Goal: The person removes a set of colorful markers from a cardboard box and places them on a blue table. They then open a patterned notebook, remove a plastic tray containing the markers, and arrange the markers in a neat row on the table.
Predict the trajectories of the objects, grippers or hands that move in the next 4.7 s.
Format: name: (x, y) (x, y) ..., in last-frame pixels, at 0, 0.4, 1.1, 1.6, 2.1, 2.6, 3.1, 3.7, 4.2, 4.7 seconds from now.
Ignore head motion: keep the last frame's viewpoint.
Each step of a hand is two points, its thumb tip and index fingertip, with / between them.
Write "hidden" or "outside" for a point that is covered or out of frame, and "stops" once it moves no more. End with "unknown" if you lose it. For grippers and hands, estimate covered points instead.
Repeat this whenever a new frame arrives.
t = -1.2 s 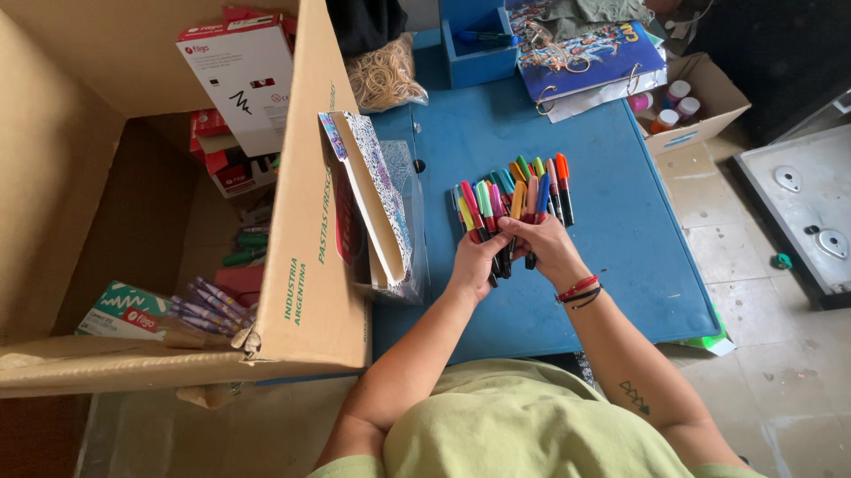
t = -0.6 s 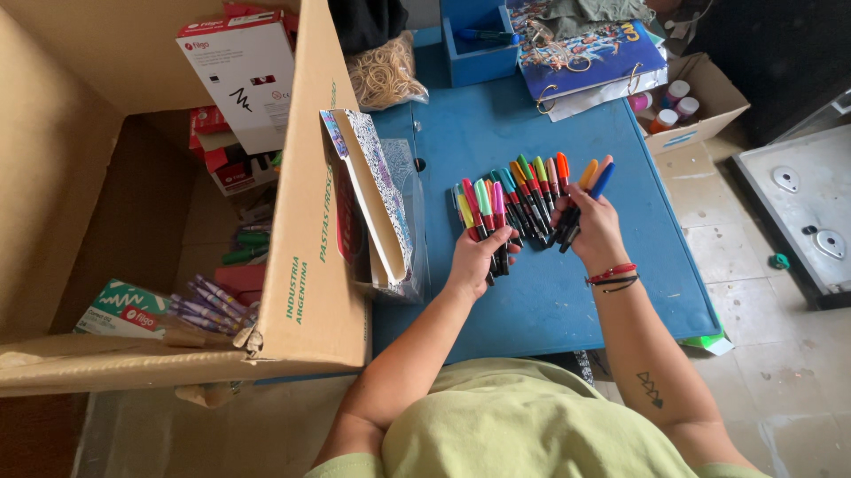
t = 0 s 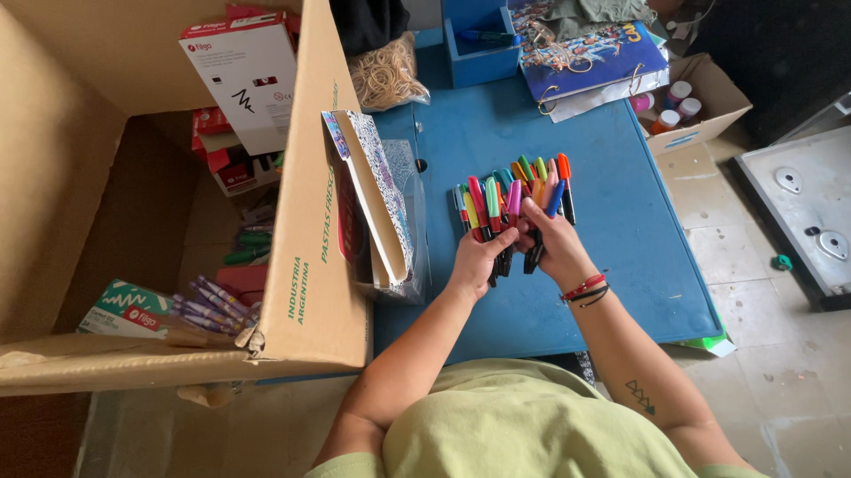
bunch of colorful markers: (543, 220) (535, 221) (582, 207) (531, 224) (574, 208) (577, 210) (531, 227) (521, 229) (577, 213) (585, 210)
left hand: (523, 221)/(507, 223) (527, 222)/(510, 225) (510, 228)/(501, 226) (517, 227)/(506, 228) (502, 227)/(496, 226) (508, 231)/(508, 226) (511, 226)/(501, 227) (521, 224)/(507, 233) (494, 226)/(495, 227) (503, 222)/(499, 223)
right hand: (525, 197)/(528, 215) (504, 211)/(515, 222) (558, 189)/(568, 200) (502, 214)/(513, 224) (556, 195)/(558, 193) (555, 196)/(564, 200) (502, 215)/(515, 221) (498, 208)/(505, 230) (565, 199)/(564, 199) (567, 200)/(572, 199)

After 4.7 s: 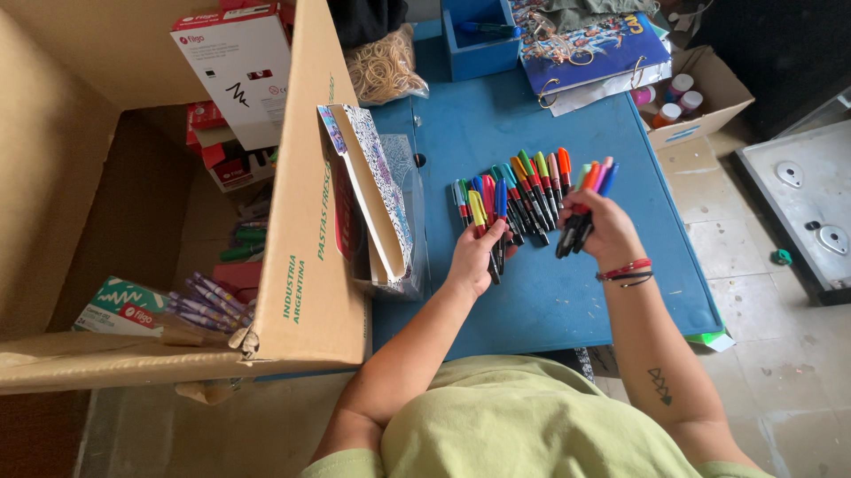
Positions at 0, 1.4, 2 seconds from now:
bunch of colorful markers: (585, 206) (592, 197) (536, 215)
right hand: (567, 196)/(572, 194) (585, 178)/(578, 172) (515, 211)/(520, 204)

